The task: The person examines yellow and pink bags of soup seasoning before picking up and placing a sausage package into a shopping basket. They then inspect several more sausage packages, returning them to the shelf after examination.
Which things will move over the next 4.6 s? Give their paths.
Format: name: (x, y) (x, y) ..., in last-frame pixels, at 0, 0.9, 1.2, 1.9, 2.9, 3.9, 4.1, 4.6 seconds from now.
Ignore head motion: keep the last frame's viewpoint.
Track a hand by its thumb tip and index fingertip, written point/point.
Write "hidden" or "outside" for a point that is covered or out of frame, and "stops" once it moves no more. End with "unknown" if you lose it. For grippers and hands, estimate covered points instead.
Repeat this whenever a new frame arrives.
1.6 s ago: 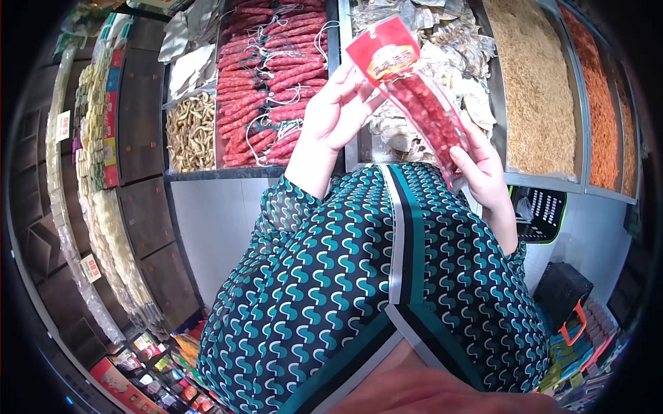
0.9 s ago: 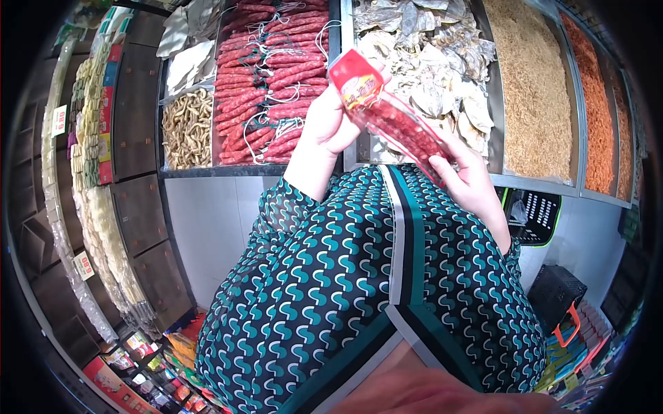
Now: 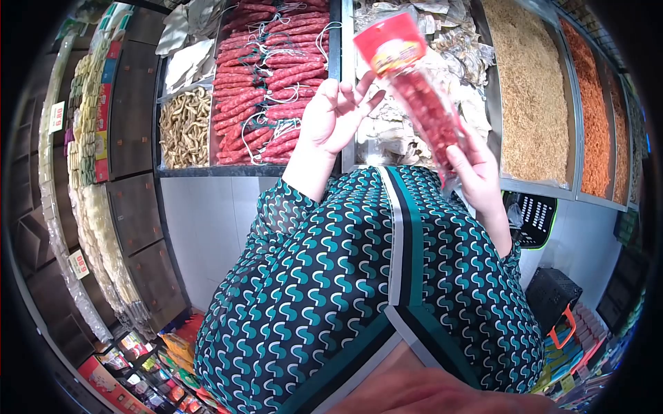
sausage package with red header: (417, 98) (413, 106) (407, 89) (343, 101) (344, 102) (388, 97) (403, 90) hidden
left hand: (327, 83)/(333, 92) (308, 82)/(306, 97) (333, 84)/(368, 60) (339, 89)/(358, 86) (340, 93)/(359, 90) (385, 98)/(384, 79) (393, 103)/(382, 77) (331, 107)/(321, 90)
right hand: (451, 150)/(453, 118) (447, 153)/(443, 124) (442, 142)/(442, 109) (496, 143)/(509, 149) (494, 142)/(496, 121) (409, 148)/(400, 127) (425, 139)/(432, 105) unknown

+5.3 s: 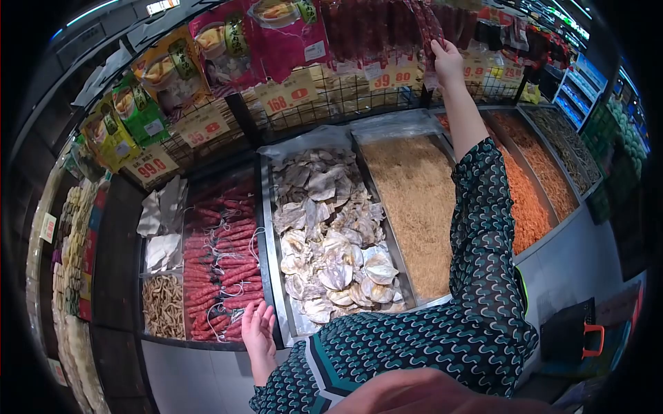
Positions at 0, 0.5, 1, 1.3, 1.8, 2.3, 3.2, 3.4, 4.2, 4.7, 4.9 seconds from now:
sausage package with red header: (428, 31) (407, 34) hidden hidden hidden hidden hidden hidden hidden hidden hidden
black shopping basket with green handle: (521, 290) (521, 290) (521, 290) (521, 290) (469, 365) (491, 331) (506, 313) (513, 308) (521, 293) (518, 283) (520, 281)
left hand: (255, 313)/(252, 304) (261, 312)/(258, 303) (262, 308)/(261, 298) (273, 311)/(276, 299) (303, 344)/(310, 331) (308, 348)/(308, 338) (373, 331)/(396, 324) (430, 335)/(438, 307) (477, 292)/(484, 276) (468, 253)/(470, 223) (472, 250)/(471, 219)
right hand: (433, 39)/(430, 37) (412, 45)/(412, 48) (417, 213)/(434, 201) (426, 330)/(442, 326) (375, 393)/(394, 392) (380, 370)/(399, 363) (407, 365)/(413, 367) (433, 372)/(440, 374) (454, 355)/(460, 358) (456, 337)/(459, 341) (459, 329)/(465, 333)

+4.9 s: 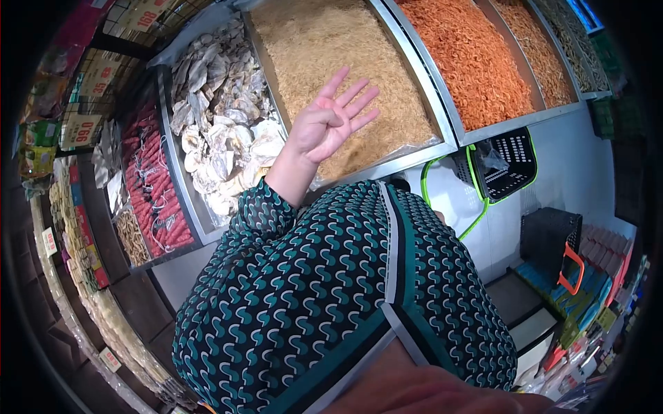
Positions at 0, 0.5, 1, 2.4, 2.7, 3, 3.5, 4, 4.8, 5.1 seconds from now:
black shopping basket with green handle: (499, 166) (512, 162) (511, 160) (535, 154) stops
left hand: (345, 123)/(352, 69) (375, 113)/(354, 131) (339, 123)/(323, 145) (316, 117)/(302, 136) (312, 118)/(300, 137) (317, 114)/(303, 133) (308, 124)/(293, 129) (277, 178)/(262, 167) (271, 183)/(261, 178) (275, 168)/(268, 160)
right hand: (418, 208)/(427, 213) (431, 188)/(441, 189) (432, 184)/(442, 184) (501, 110)/(517, 110) (499, 104)/(511, 108) (503, 111)/(515, 111) (510, 87)/(501, 63) unknown

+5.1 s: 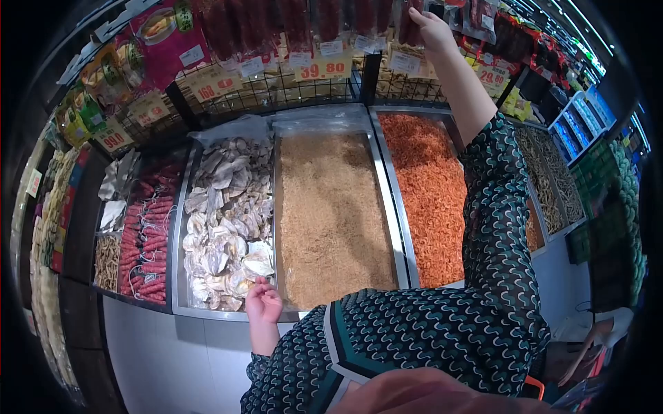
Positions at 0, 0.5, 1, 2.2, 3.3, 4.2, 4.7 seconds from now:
clear and gold sausage package: (410, 26) (364, 230) (375, 252) (376, 240) (416, 14) (376, 12) (376, 12)
clear and gold sausage package: (368, 14) (368, 14) (368, 14) (368, 14) (368, 14) (351, 6) (347, 11)
left hand: (260, 285)/(257, 277) (314, 251)/(329, 246) (359, 277)/(362, 280) (360, 285)/(356, 279) (286, 277)/(287, 273) (282, 275)/(282, 270) (287, 271)/(288, 267)
right hand: (410, 12)/(407, 15) (383, 208)/(372, 207) (387, 238)/(378, 234) (380, 241)/(374, 234) (417, 8)/(417, 9) (348, 23)/(375, 15) (357, 19)/(364, 20)

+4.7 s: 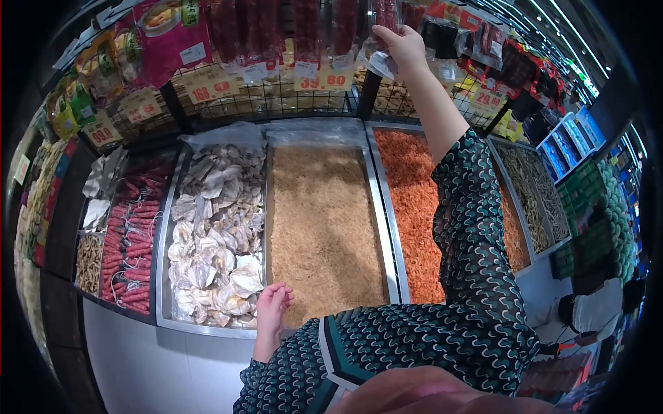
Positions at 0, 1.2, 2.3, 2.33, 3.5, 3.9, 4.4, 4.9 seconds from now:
clear and gold sausage package: (384, 21) (345, 271) (408, 48) (407, 43) (371, 21) (371, 21) hidden hidden
clear and gold sausage package: hidden hidden (374, 32) (374, 32) (374, 32) (332, 29) (333, 97) (340, 257)
left hand: (281, 289)/(282, 285) (344, 263)/(345, 260) (256, 291)/(249, 280) (255, 292)/(247, 281) (252, 290)/(246, 282) (257, 291)/(251, 282) (272, 288)/(271, 280) (334, 269)/(336, 262)
right hand: (375, 30)/(381, 31) (362, 285)/(353, 278) (415, 56)/(414, 48) (413, 51)/(413, 44) (332, 39)/(360, 27) (337, 42)/(359, 33) (359, 66)/(356, 69) (346, 255)/(340, 247)

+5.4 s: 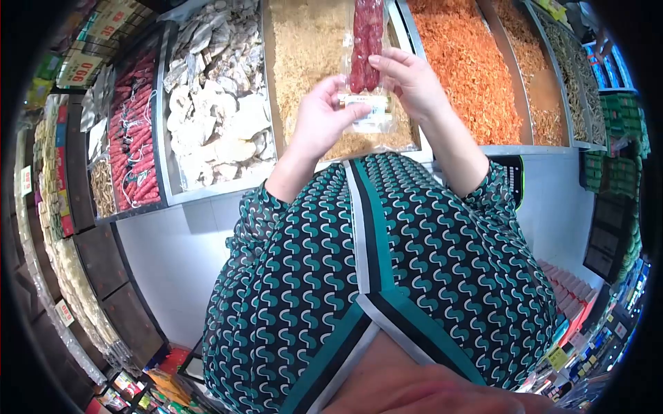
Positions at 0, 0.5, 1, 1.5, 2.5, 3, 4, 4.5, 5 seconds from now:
clear and gold sausage package: hidden hidden hidden hidden hidden outside (348, 72) (329, 67) (321, 66)
left hand: (368, 107)/(360, 82) (293, 108)/(286, 92) (259, 126)/(254, 116) (263, 122)/(257, 112) (266, 118)/(264, 110) (302, 94)/(306, 83) (347, 79)/(349, 77) (329, 73)/(332, 73) (316, 71)/(326, 67)
right hand: (375, 61)/(368, 57) outside unknown

